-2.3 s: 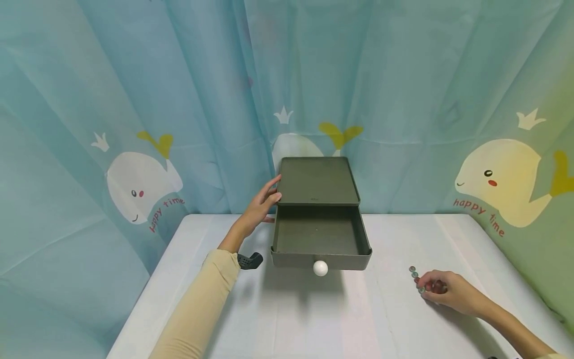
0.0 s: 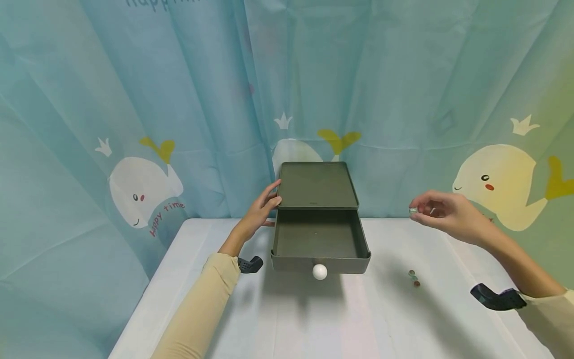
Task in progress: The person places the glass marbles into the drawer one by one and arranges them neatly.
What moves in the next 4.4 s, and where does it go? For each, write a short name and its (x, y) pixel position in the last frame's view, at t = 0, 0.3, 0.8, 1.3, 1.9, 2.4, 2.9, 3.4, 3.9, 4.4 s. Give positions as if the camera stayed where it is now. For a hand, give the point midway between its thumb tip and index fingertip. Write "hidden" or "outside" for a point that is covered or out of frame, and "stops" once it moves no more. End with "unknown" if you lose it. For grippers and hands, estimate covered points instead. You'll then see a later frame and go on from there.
clear green glass marble: (413, 210) (408, 209) (388, 201) (360, 199) (323, 205) (296, 218) (285, 230) (283, 230) hidden hidden
right hand: (414, 216) (410, 214) (390, 207) (361, 204) (323, 211) (297, 224) (283, 234) (282, 233) unknown

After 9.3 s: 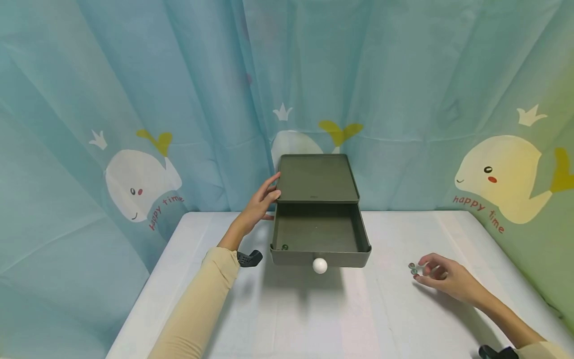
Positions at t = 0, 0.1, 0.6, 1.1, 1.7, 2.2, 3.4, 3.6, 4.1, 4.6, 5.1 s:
red glass marble: (416, 276) (416, 276) (417, 276) (417, 276) (417, 277) (417, 275) (418, 223) (417, 215) (417, 202) (416, 201) (403, 199)
right hand: (420, 274) (419, 277) (417, 280) (418, 280) (418, 280) (421, 279) (419, 229) (419, 221) (418, 209) (417, 207) (405, 206)

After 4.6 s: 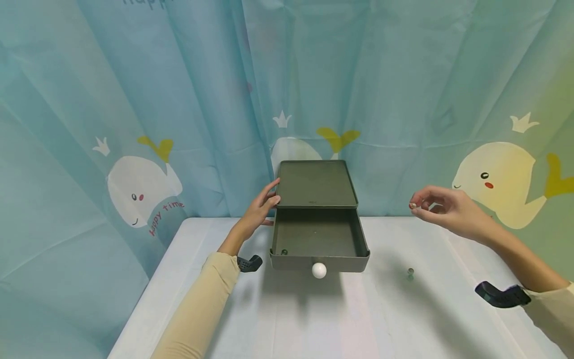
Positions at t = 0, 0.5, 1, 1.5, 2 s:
red glass marble: (413, 205) (400, 203) (373, 202) (345, 200) (322, 202)
right hand: (414, 211) (402, 210) (376, 207) (349, 205) (324, 206)

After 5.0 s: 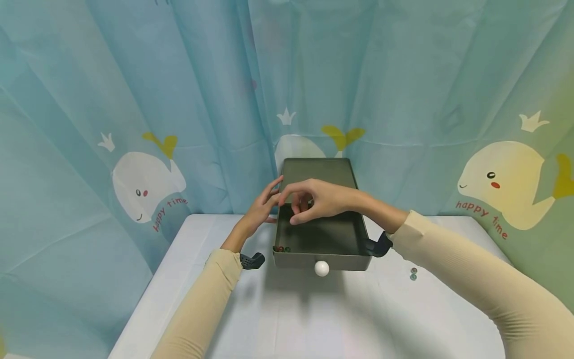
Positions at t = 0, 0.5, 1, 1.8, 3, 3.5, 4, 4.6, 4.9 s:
right hand: (287, 215) (302, 213) (325, 206) (375, 204) (414, 234) (415, 248) (415, 256) (415, 266) (416, 268)

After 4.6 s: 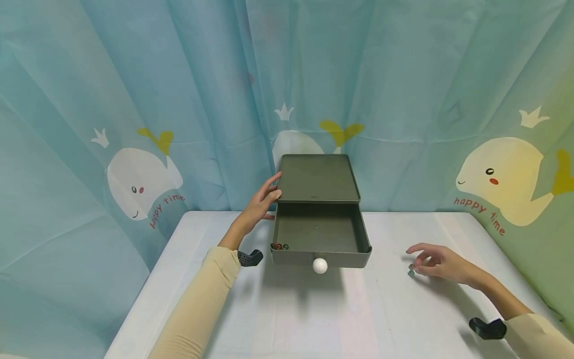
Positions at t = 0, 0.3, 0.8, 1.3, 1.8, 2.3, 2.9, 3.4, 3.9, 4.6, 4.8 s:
gray-green glass marble: (412, 266) (412, 266) (412, 266) (413, 267) (414, 267) (414, 267) (417, 253) (411, 236) (407, 219) (399, 204) (393, 204)
right hand: (413, 263) (414, 265) (414, 269) (413, 271) (414, 270) (414, 271) (417, 259) (411, 241) (409, 225) (401, 210) (395, 209)

